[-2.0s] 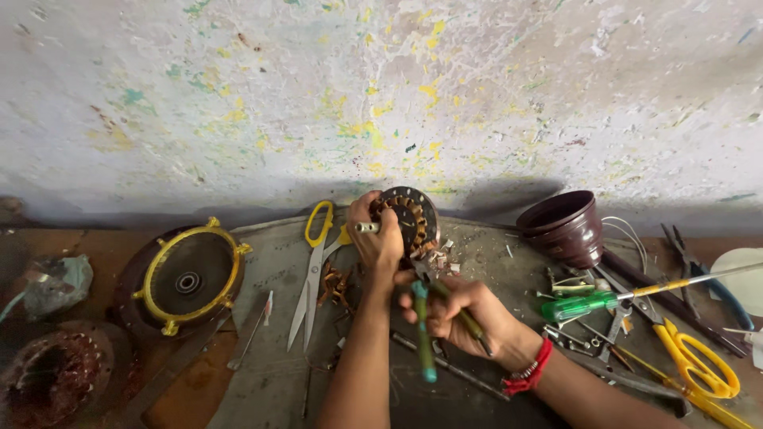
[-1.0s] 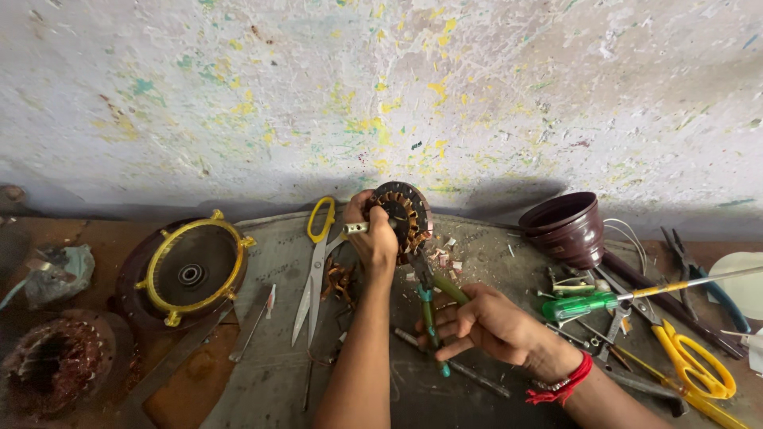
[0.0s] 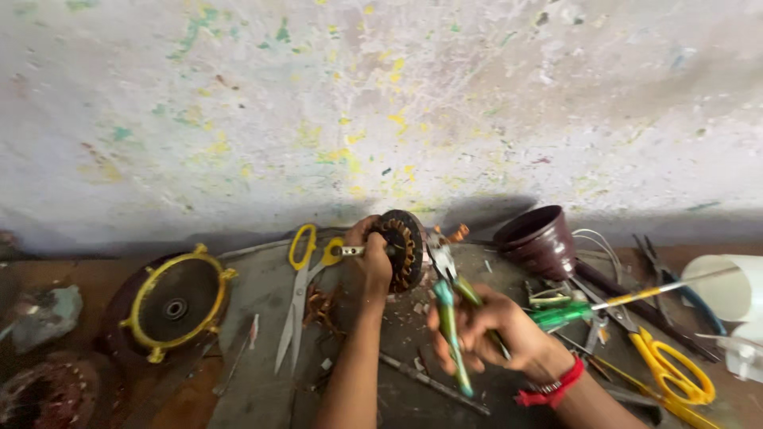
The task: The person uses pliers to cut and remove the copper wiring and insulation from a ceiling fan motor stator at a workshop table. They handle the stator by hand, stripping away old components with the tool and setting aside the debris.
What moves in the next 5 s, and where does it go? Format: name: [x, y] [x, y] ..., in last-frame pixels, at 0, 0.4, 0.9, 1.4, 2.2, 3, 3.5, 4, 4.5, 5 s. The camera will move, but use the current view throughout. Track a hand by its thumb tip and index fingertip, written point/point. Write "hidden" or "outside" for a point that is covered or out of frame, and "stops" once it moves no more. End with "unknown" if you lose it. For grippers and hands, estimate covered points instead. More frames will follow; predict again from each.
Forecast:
fan motor stator with copper coils: [399, 250] [411, 245] [417, 250] stops
green-handled pliers: [455, 300] [460, 256] [452, 270] [445, 273] [412, 314] [405, 332] [406, 332] [409, 330] [408, 321] [411, 322]
cut copper coil piece: [458, 234] [474, 207] [463, 220] [446, 226] hidden hidden hidden hidden hidden hidden
left hand: [375, 237]/[376, 222] [420, 236]/[392, 208] [338, 217]/[343, 218] [440, 237]/[434, 226] [330, 258]/[324, 253] [377, 226]/[376, 217] [375, 230]/[372, 215] [377, 233]/[374, 218] [372, 235]/[369, 216] [368, 239]/[370, 216]
right hand: [469, 334]/[433, 324] [458, 285]/[438, 265] [448, 295]/[433, 276] [445, 306]/[434, 297] [432, 339]/[399, 309] [415, 349]/[396, 347] [415, 346]/[400, 343] [420, 347]/[398, 335] stops

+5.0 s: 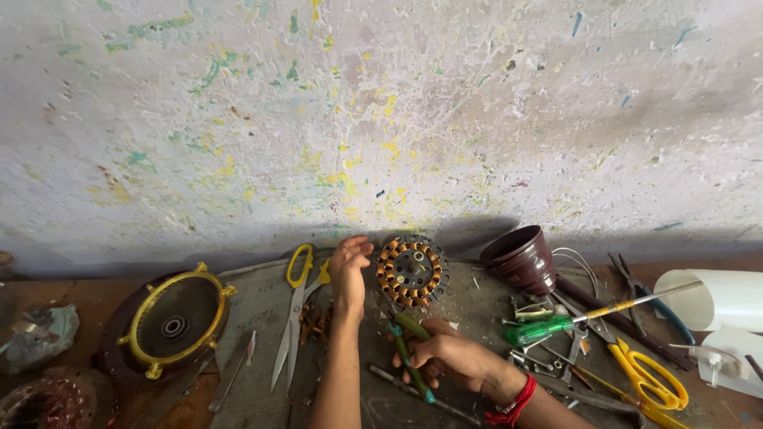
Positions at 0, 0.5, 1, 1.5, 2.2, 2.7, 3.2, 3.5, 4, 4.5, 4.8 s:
fan motor stator with copper coils: [411, 271] [411, 269] [409, 269] [407, 265] [397, 263] [377, 267] stops
green-handled pliers: [405, 337] [403, 345] [407, 341] [445, 343] [447, 331] [423, 329] [427, 326] [416, 331] [414, 329] [420, 332] [413, 329]
left hand: [364, 260]/[366, 240] [401, 267]/[387, 232] [413, 260]/[400, 254] [409, 245]/[380, 237] [404, 253]/[385, 238] [381, 259]/[356, 240] [382, 258]/[357, 240] [375, 255]/[353, 241] [366, 255]/[349, 241] stops
right hand: [415, 360]/[396, 346] [423, 366]/[399, 330] [426, 364]/[398, 338] [469, 365]/[430, 345] [471, 353]/[439, 334] [447, 342]/[411, 342] [446, 333]/[408, 334] [424, 344]/[413, 341] [414, 362]/[421, 326] [433, 343]/[402, 330] [418, 362]/[416, 345]

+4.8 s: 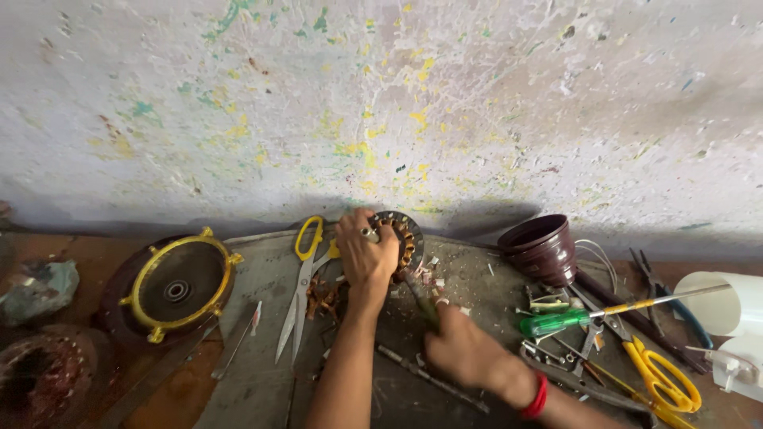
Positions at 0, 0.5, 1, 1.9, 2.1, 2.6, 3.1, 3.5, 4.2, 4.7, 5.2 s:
green-handled pliers: [428, 310] [439, 313] [427, 301] [443, 297] [454, 309] [439, 320] [435, 314] [440, 311] [430, 310] [434, 311] [441, 306]
left hand: [379, 228]/[368, 216] [386, 229]/[371, 212] [377, 230]/[369, 213] [393, 231]/[374, 218] [401, 227]/[376, 214] [409, 215]/[375, 217] [406, 211]/[374, 216] [405, 211]/[372, 216] [410, 216]/[365, 217] [412, 220]/[367, 220] [411, 222]/[367, 220]
right hand: [432, 343]/[430, 326] [460, 327]/[424, 307] [436, 334]/[434, 319] [451, 322]/[438, 309] [475, 328]/[439, 308] [464, 330]/[418, 322] [463, 328]/[416, 316] [466, 322]/[422, 311] [410, 340]/[442, 276] [426, 346]/[448, 288] [440, 333]/[450, 278]

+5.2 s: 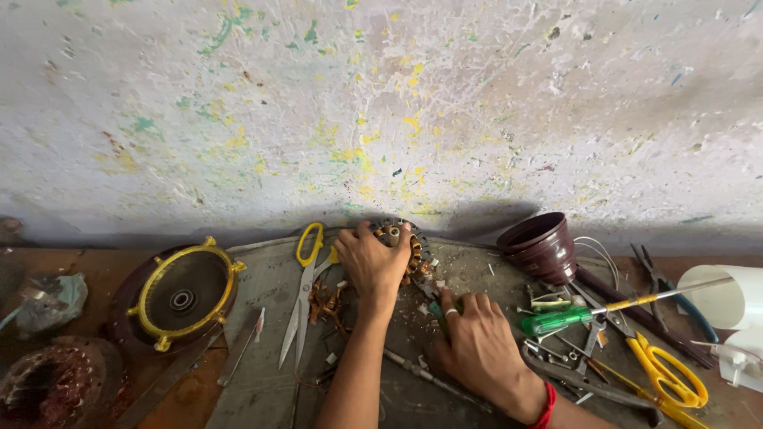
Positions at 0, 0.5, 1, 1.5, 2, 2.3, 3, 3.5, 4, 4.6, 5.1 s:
fan motor stator with copper coils: [397, 251] [395, 252] [396, 253] [395, 255] [396, 254] [397, 254] [395, 253] [395, 253] [392, 245] [406, 265] [406, 265]
green-handled pliers: [440, 312] [443, 310] [451, 310] [454, 310] [437, 303] [437, 305] [454, 299] [437, 306] [460, 283] [437, 246] [444, 259]
left hand: [408, 230]/[365, 229] [401, 230]/[366, 232] [403, 237]/[369, 226] [403, 238]/[372, 226] [398, 228]/[370, 231] [398, 233]/[369, 231] [402, 238]/[371, 228] [398, 236]/[369, 229] [400, 231]/[369, 220] [422, 236]/[403, 207] [404, 226]/[401, 223]
right hand: [439, 339]/[447, 284] [452, 337]/[451, 283] [470, 335]/[448, 313] [475, 336]/[447, 327] [454, 328]/[445, 278] [458, 324]/[440, 276] [464, 325]/[436, 289] [462, 321]/[441, 279] [474, 303]/[453, 293] [444, 269]/[435, 220] [446, 284]/[437, 227]

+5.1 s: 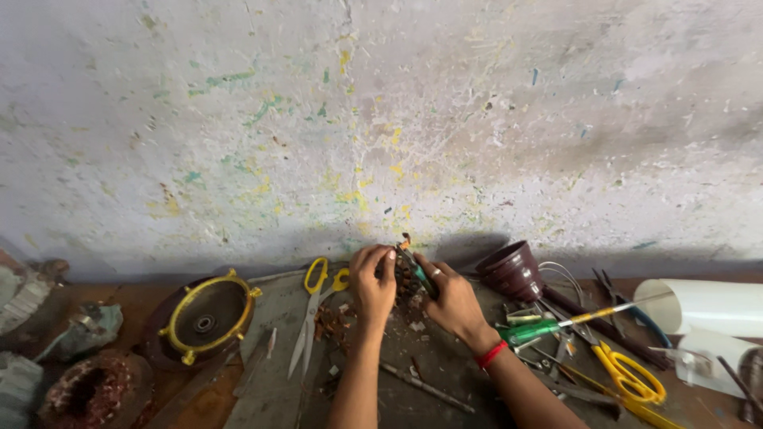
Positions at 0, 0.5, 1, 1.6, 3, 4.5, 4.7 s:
cut copper coil piece: [405, 242] [337, 262] hidden hidden hidden hidden hidden
left hand: [390, 252]/[387, 249] [328, 260]/[327, 260] [356, 273]/[351, 252] [395, 276]/[372, 251] [396, 262]/[370, 254] [394, 275]/[375, 261] [392, 271]/[372, 258]
right hand: [426, 298]/[416, 251] [438, 299]/[427, 253] [442, 296]/[430, 255] [443, 294]/[432, 256] [436, 289]/[426, 251] [434, 293]/[430, 272] [432, 290]/[425, 261]

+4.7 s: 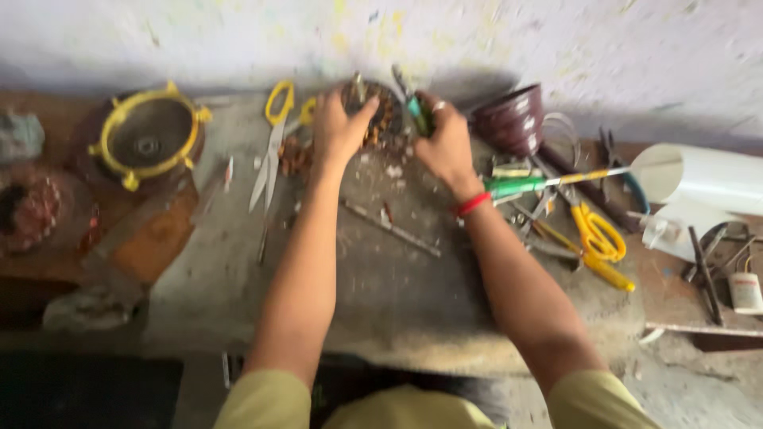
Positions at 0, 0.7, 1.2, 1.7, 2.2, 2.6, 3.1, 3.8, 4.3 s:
fan motor stator with copper coils: [370, 114] [372, 105] [370, 108] [362, 105] [320, 72] [314, 71] [355, 77] [329, 79] [366, 80]
green-handled pliers: [418, 111] [415, 103] [414, 100] [435, 97] [432, 106] [424, 107] [427, 113] stops
left hand: [375, 102]/[349, 83] [378, 95]/[342, 78] [377, 100]/[340, 77] [374, 80]/[351, 73] [283, 61]/[323, 50] [291, 64]/[328, 41] [329, 64]/[362, 51] [306, 69]/[345, 54] [341, 70]/[352, 60]
right hand: [421, 129]/[419, 91] [420, 129]/[418, 83] [426, 121]/[425, 90] [439, 119]/[447, 97] [432, 126]/[443, 105] [413, 108]/[428, 83] [415, 115]/[409, 87] [441, 102]/[444, 85] [377, 132]/[396, 94]

